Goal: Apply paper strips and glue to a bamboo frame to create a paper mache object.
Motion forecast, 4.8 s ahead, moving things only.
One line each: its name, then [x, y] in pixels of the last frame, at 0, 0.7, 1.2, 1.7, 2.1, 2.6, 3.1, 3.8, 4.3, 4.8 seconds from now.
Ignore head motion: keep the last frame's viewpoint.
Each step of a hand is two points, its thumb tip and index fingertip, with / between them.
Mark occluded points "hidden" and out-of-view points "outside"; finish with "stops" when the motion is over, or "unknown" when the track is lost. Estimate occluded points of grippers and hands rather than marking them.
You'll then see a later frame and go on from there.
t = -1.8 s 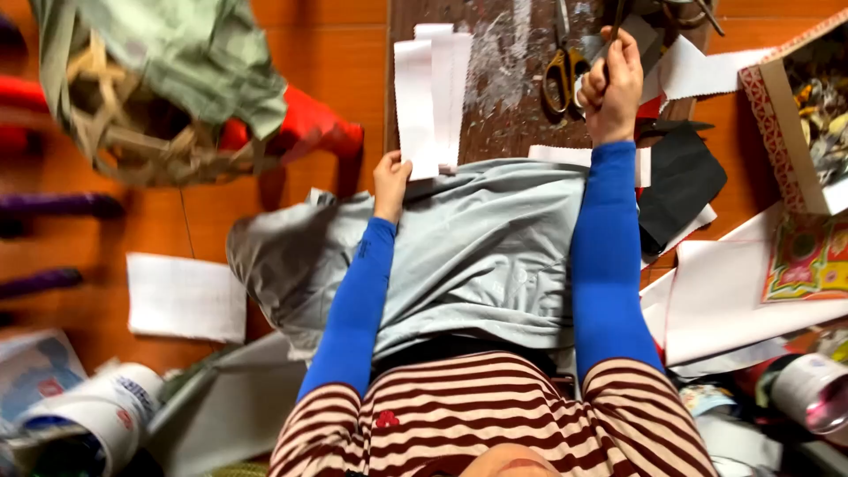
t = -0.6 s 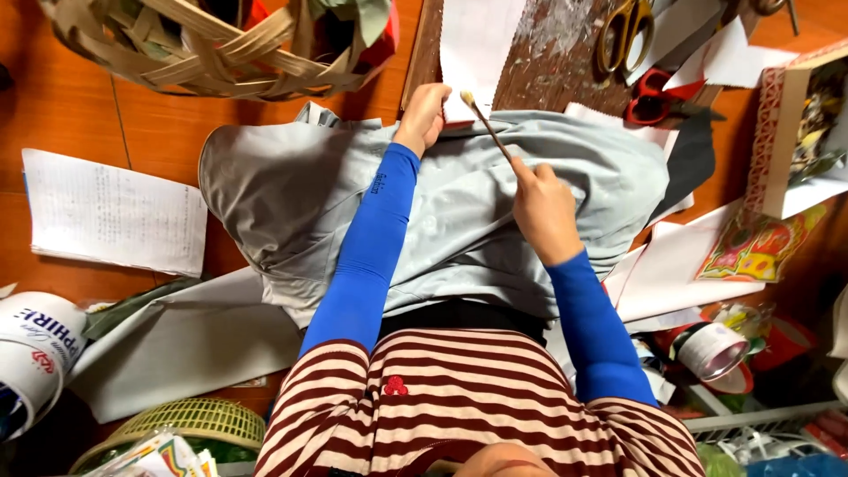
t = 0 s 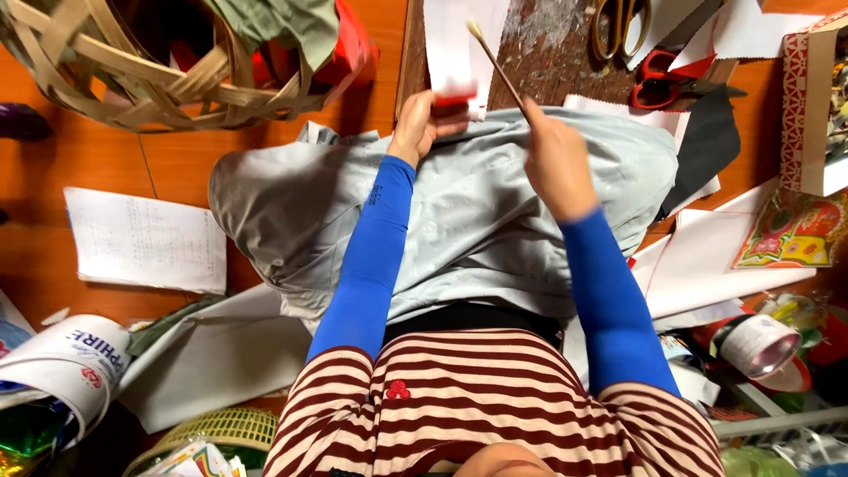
wooden glue brush: [501, 73] hidden hidden hidden hidden hidden hidden outside stops
red and white paper strip: [450, 48] [457, 41] [455, 49] [452, 49] [443, 53] [444, 68] [457, 71] [402, 185] [331, 236] [318, 189]
left hand: [438, 95]/[452, 94] [435, 95]/[446, 96] [421, 73]/[445, 64] [415, 74]/[434, 69] [405, 69]/[423, 62] [405, 71]/[422, 67] [420, 73]/[439, 67] [378, 128]/[363, 90] [347, 123]/[289, 108] [268, 137]/[255, 126]
right hand: [536, 135]/[525, 99] [697, 3]/outside [468, 139]/[451, 127] [444, 153]/[466, 148] [417, 131]/[407, 125] [435, 137]/[430, 133] [515, 103]/[524, 97] [452, 155]/[452, 157] [447, 207]/[449, 208] [471, 117]/[465, 110]

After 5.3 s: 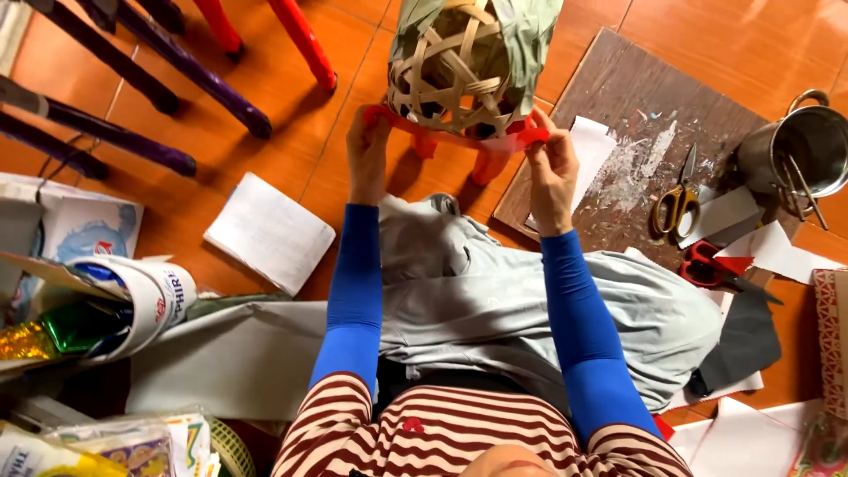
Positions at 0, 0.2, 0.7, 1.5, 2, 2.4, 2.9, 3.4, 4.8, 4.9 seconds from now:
wooden glue brush: [787, 187] [787, 187] [787, 187] [787, 187] [787, 187] [787, 187] [787, 187] [787, 187] [586, 168] [584, 159]
red and white paper strip: [457, 138] [480, 92] [511, 29] [457, 132] [452, 133] [436, 140] [472, 137] stops
left hand: [387, 116]/[390, 112] [385, 68]/[388, 65] outside [357, 66]/[362, 53] [340, 77]/[344, 63] [312, 104]/[335, 80] [461, 201]/[463, 201] [536, 242]/[544, 219] [520, 244]/[520, 222] [520, 245]/[521, 222]
right hand: [534, 140]/[535, 136] [578, 93]/[573, 90] [610, 29]/[600, 32] [489, 130]/[492, 132] [483, 130]/[488, 114] [471, 121]/[497, 85] [550, 226]/[555, 208] [725, 195]/[724, 186] [589, 213]/[582, 197] [586, 202]/[581, 188]

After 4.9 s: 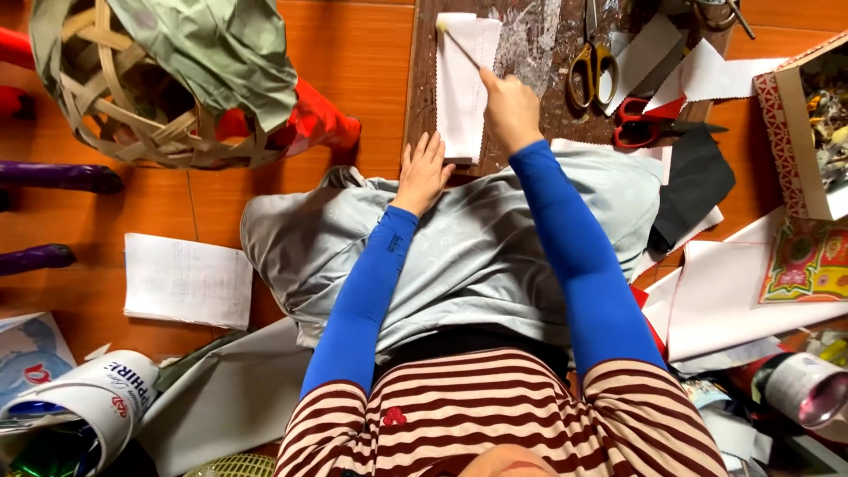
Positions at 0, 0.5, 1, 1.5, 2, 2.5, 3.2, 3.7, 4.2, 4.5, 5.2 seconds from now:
wooden glue brush: [466, 53] [476, 180] [490, 150] [491, 38] hidden hidden outside outside outside outside outside
red and white paper strip: [462, 87] [462, 87] [462, 87] [462, 87] [461, 71] [445, 65] [171, 161] [153, 109] [157, 85] [232, 78] [255, 52]
red and white paper strip: hidden hidden hidden hidden [468, 85] [468, 85] [468, 85] [468, 85] [468, 85] [468, 85] [459, 47]
left hand: [451, 166]/[442, 140] [437, 169]/[449, 144] [456, 174]/[450, 145] [455, 171]/[448, 139] [437, 137]/[437, 130] [426, 116]/[428, 103] [156, 147]/[159, 137] [54, 18]/[68, 7] [70, 5]/outside [140, 42]/outside [401, 113]/[403, 94]
right hand: [498, 90]/[486, 75] [510, 208]/[496, 197] [521, 180]/[507, 165] [512, 77]/[507, 73] [665, 60]/[667, 40] [550, 77]/[547, 42] [341, 91]/[326, 84] [299, 28]/[290, 17] [276, 4]/outside [354, 5]/[339, 12] [463, 82]/[451, 56]

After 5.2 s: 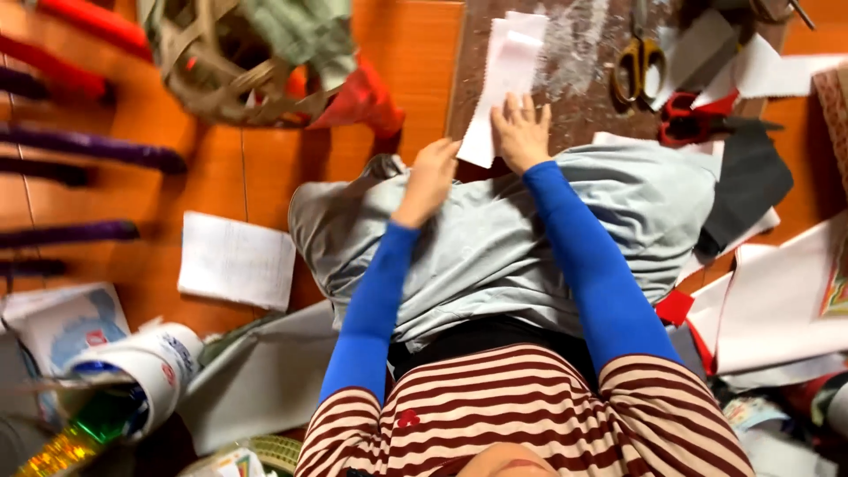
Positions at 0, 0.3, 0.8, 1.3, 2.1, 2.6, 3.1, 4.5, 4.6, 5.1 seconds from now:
wooden glue brush: outside outside outside outside [565, 93] [454, 71] [477, 176] outside stops
red and white paper strip: [502, 97] [504, 103] [499, 98] [489, 100] [466, 96] [460, 105] [465, 112] [469, 124] [467, 113] [373, 187]
left hand: [446, 159]/[450, 141] [475, 160]/[479, 136] [484, 140]/[468, 126] [473, 141]/[446, 126] [459, 133]/[451, 125] [456, 148]/[459, 142] [455, 145]/[452, 150] [438, 129]/[461, 123] [433, 134]/[454, 125] [345, 205]/[330, 202]
right hand: [505, 130]/[494, 105] [522, 119]/[510, 96] outside [733, 37]/[735, 23] [566, 101]/[559, 77] [494, 106]/[479, 89] [513, 211]/[500, 194] [507, 143]/[496, 138] [480, 146]/[475, 141] [418, 180]/[413, 166]

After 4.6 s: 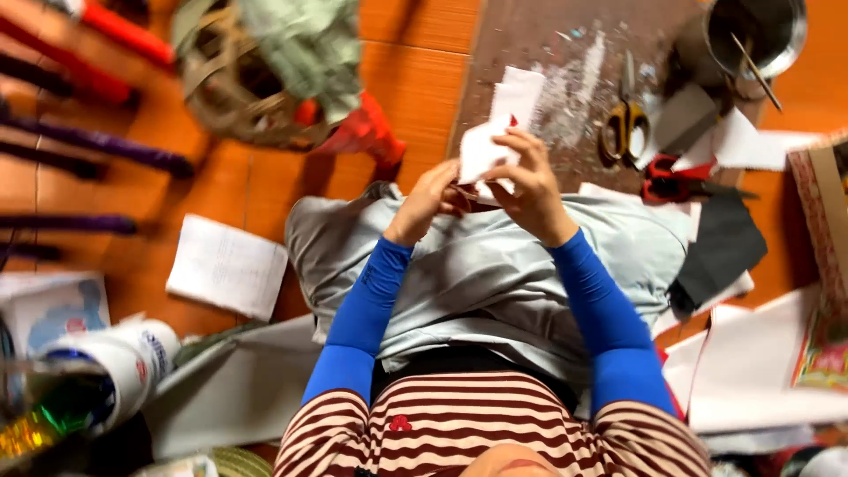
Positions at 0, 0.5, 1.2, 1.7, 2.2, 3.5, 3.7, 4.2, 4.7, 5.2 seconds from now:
wooden glue brush: [737, 69] [737, 69] [737, 69] [737, 69] [737, 69] [737, 69] [737, 69] [737, 69] [780, 57] [711, 76]
red and white paper strip: [485, 154] [388, 214] [289, 133] [285, 129] [320, 125] [321, 110] stops
red and white paper strip: [518, 101] [518, 101] [518, 101] [518, 101] [518, 101] [515, 147] [512, 146] [512, 140] [507, 137] [500, 142]
left hand: [452, 169]/[471, 164] [372, 216]/[360, 212] [195, 79]/[208, 58] [195, 52]/[218, 62] [250, 84]/[232, 41] [430, 169]/[436, 168] [477, 173]/[476, 168] [488, 191]/[476, 175] [478, 181]/[469, 172] [461, 168]/[464, 168]
right hand: [494, 183]/[491, 177] [435, 207]/[433, 193] [392, 93]/[386, 88] [369, 82]/[376, 77] [401, 72]/[406, 38] [507, 186]/[507, 175] [504, 192]/[503, 171] [534, 131]/[550, 94] [743, 100]/[766, 77] [675, 121]/[691, 106]

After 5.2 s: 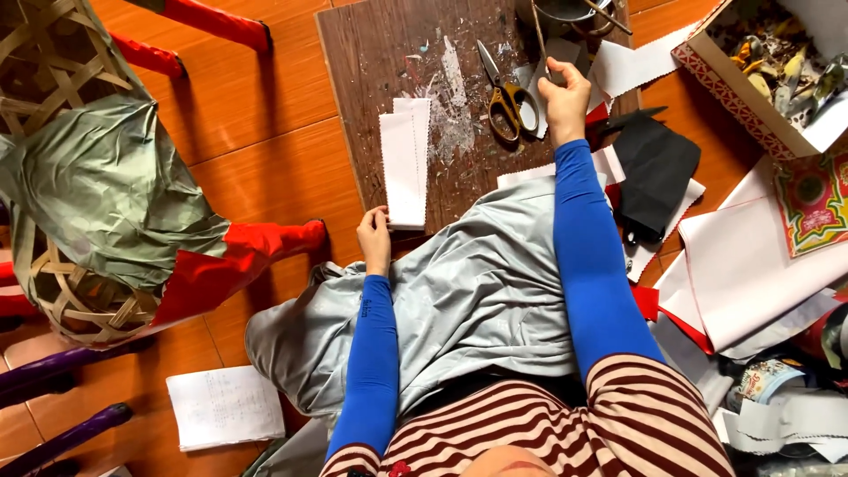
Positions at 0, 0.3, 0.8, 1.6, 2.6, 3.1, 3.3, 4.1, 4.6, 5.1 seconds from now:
wooden glue brush: [539, 37] [529, 42] [540, 48] [328, 178] [359, 216] [341, 171] [348, 220] hidden hidden hidden
red and white paper strip: [403, 170] [402, 174] [404, 170] [393, 175] [392, 176] [387, 178] [391, 183] stops
left hand: [382, 210]/[385, 206] [408, 218]/[387, 206] [391, 215]/[390, 209] [400, 216]/[402, 212] [392, 217]/[403, 213] [389, 222]/[400, 217] [389, 221]/[400, 217] [391, 221]/[400, 217] [395, 219]/[402, 218] [375, 222]/[385, 232]
right hand: [542, 76]/[549, 55] [539, 79]/[537, 63] [557, 74]/[544, 68] [433, 176]/[416, 166] [461, 229]/[445, 210] [436, 176]/[422, 164] [456, 223]/[440, 209] unknown

